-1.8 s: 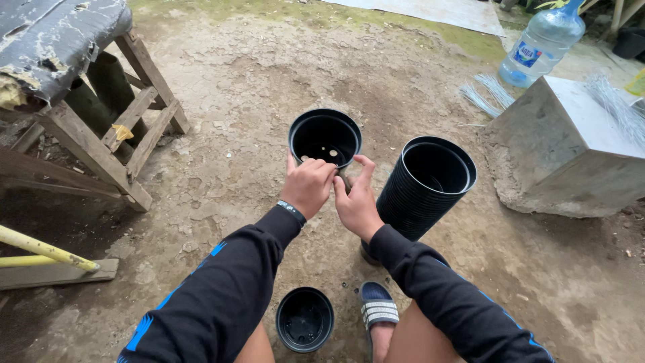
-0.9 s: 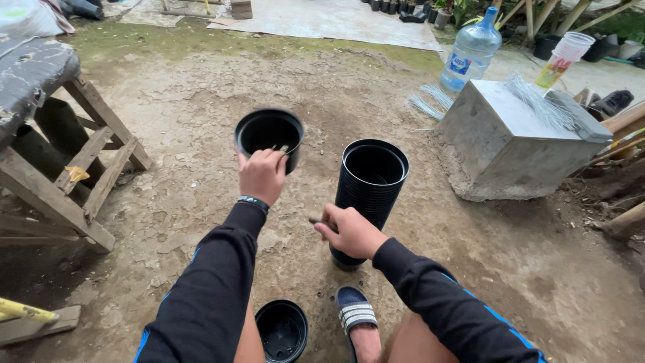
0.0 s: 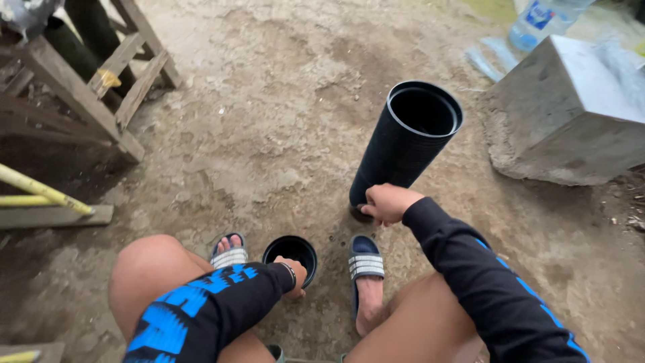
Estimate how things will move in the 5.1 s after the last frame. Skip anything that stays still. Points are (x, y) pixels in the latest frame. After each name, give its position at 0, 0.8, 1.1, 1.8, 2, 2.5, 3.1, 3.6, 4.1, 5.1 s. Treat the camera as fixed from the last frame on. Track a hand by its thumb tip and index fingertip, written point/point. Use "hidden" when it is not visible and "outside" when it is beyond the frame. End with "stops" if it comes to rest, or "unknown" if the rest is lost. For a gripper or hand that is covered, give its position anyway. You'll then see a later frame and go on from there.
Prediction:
black plastic plant pot: (289, 260) (295, 256) (305, 249) (329, 137) (326, 121) (328, 112) (316, 102) (320, 101) (317, 80) (323, 70)
small metal punch tool: hidden (343, 203) (332, 183) (354, 118) (352, 111) (342, 102) (335, 102) (337, 98) stops
left hand: (302, 290)/(296, 277) (307, 279)/(307, 281) (310, 241)/(308, 233) (327, 122)/(327, 117) (328, 108)/(328, 104) (330, 97)/(329, 96) (325, 100)/(323, 100) (328, 97)/(326, 94) (330, 99)/(327, 100) (336, 97)/(331, 101)
right hand: (362, 209)/(376, 214) (343, 206)/(357, 208) (335, 188)/(337, 188) (345, 119)/(350, 107) (350, 112)/(357, 86) (338, 110)/(343, 82) (333, 109)/(333, 88) (335, 106)/(336, 81) (334, 105)/(338, 91) (340, 95)/(344, 87)

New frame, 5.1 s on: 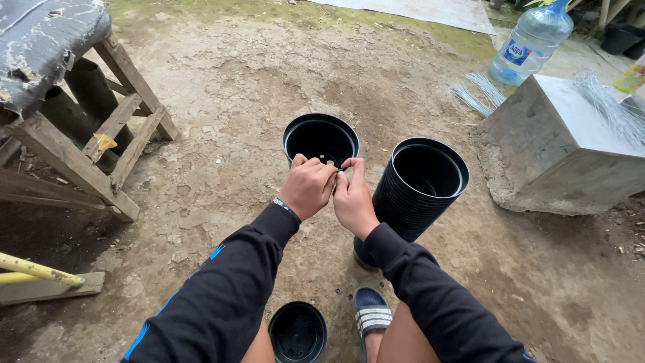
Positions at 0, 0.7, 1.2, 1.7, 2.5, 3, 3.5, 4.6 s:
black plastic plant pot: (321, 145) (303, 160) (314, 206) (316, 216) (317, 215) (319, 211) (294, 181) (299, 192)
small metal punch tool: (342, 175) (335, 187) (342, 199) (344, 204) (356, 208) (365, 205) (337, 210) (328, 200)
left hand: (336, 175)/(331, 179) (324, 181)/(316, 184) (317, 199)/(316, 195) (316, 202)/(318, 199) (278, 204)/(284, 200) (280, 204)/(282, 203) (313, 211)/(311, 206) (314, 199)/(311, 196)
right hand: (339, 171)/(343, 163) (330, 191)/(339, 188) (334, 208)/(334, 193) (333, 210)/(335, 208) (344, 212)/(344, 211) (350, 208)/(349, 206) (324, 213)/(322, 200) (320, 199)/(320, 190)

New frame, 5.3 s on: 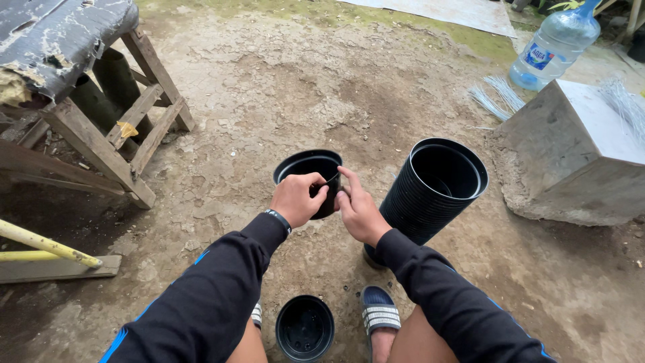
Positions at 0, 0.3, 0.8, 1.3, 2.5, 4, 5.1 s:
black plastic plant pot: (308, 179) (309, 177) (308, 172) (305, 174) (313, 157) (332, 212) (330, 162)
small metal punch tool: (342, 186) (337, 187) (336, 186) (335, 186) (338, 181) (361, 202) (353, 193)
left hand: (327, 187)/(324, 185) (327, 184)/(324, 181) (327, 186)/(325, 183) (325, 188)/(322, 184) (333, 183)/(329, 184) (313, 213)/(319, 195) (331, 199)/(328, 186)
right hand: (340, 194)/(339, 166) (334, 197)/(336, 165) (335, 196)/(334, 169) (332, 196)/(332, 169) (334, 179)/(337, 172) (349, 207)/(352, 204) (342, 193)/(345, 188)

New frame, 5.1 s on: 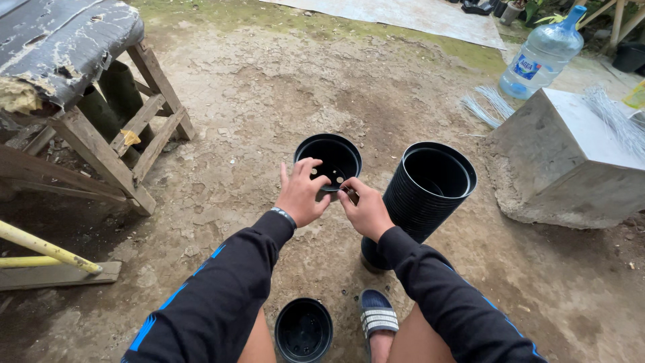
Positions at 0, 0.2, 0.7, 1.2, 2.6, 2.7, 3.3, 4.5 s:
black plastic plant pot: (328, 164) (328, 165) (328, 162) (329, 159) (325, 165) (325, 165) (324, 160) (331, 144)
small metal punch tool: (350, 194) (351, 195) (353, 192) (354, 189) (342, 186) (342, 186) (340, 183) (339, 179)
left hand: (328, 200)/(326, 188) (323, 199)/(321, 185) (328, 196)/(317, 169) (332, 192)/(320, 185) (330, 182)/(314, 181) (329, 182)/(314, 182) (331, 179)/(316, 180) (335, 178)/(334, 174)
right hand: (339, 193)/(342, 188) (340, 194)/(344, 190) (341, 191)/(344, 188) (344, 189)/(347, 180) (339, 193)/(344, 167) (338, 193)/(344, 167) (338, 188)/(340, 172) (338, 179)/(341, 177)

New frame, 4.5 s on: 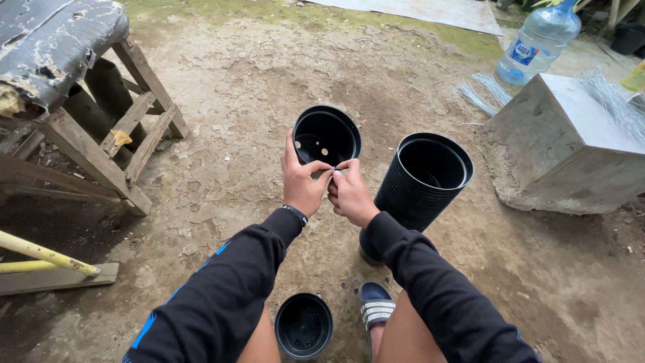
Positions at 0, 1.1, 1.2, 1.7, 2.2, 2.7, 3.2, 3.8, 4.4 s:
black plastic plant pot: (326, 138) (323, 141) (306, 133) (432, 161) (441, 161) stops
black plastic plant pot: (303, 325) (303, 325) (303, 325) (303, 325) (303, 325) (305, 335) (304, 337) (311, 334) (330, 199)
small metal punch tool: (336, 173) hidden hidden hidden hidden hidden hidden hidden (353, 194)
left hand: (331, 173)/(330, 169) (338, 168)/(333, 167) (328, 158)/(322, 157) (428, 190)/(417, 166) outside outside outside (318, 326)/(314, 317) (330, 203)/(327, 196)
right hand: (334, 174)/(337, 172) (352, 185)/(344, 195) (345, 204)/(349, 207) (341, 251)/(340, 249) (379, 273)/(389, 270) (377, 276)/(387, 272) (363, 274)/(373, 268) (350, 264)/(353, 254) (345, 196)/(348, 196)

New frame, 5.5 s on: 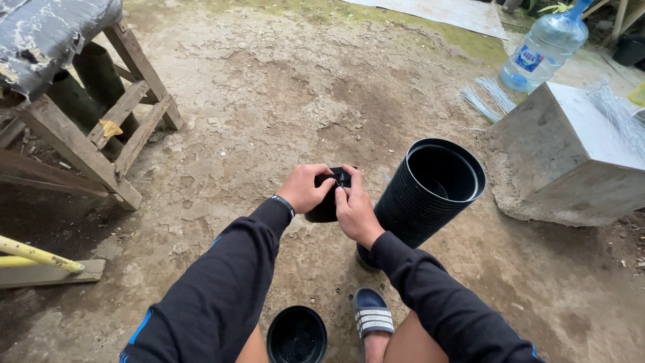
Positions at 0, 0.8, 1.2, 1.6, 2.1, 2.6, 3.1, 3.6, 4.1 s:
black plastic plant pot: (326, 196) (324, 166) (329, 152) (330, 153) (331, 141) (321, 141) (312, 155) (287, 167) (320, 199)
small metal punch tool: (343, 183) (343, 181) (348, 177) (349, 177) (351, 179) (342, 180) (339, 185) (344, 190) (339, 202)
left hand: (332, 181)/(331, 176) (334, 181)/(332, 179) (338, 177)/(336, 176) (343, 176)/(341, 177) (342, 177)/(343, 175) (335, 174)/(331, 176) (331, 175)/(327, 177) (307, 172)/(304, 172) (327, 205)/(328, 199)
right hand: (340, 190)/(344, 166) (340, 186)/(344, 172) (343, 181)/(349, 170) (348, 177)/(352, 168) (346, 177)/(359, 160) (343, 180)/(340, 185) (334, 183)/(341, 188) (338, 194)/(344, 190) (331, 204)/(331, 198)

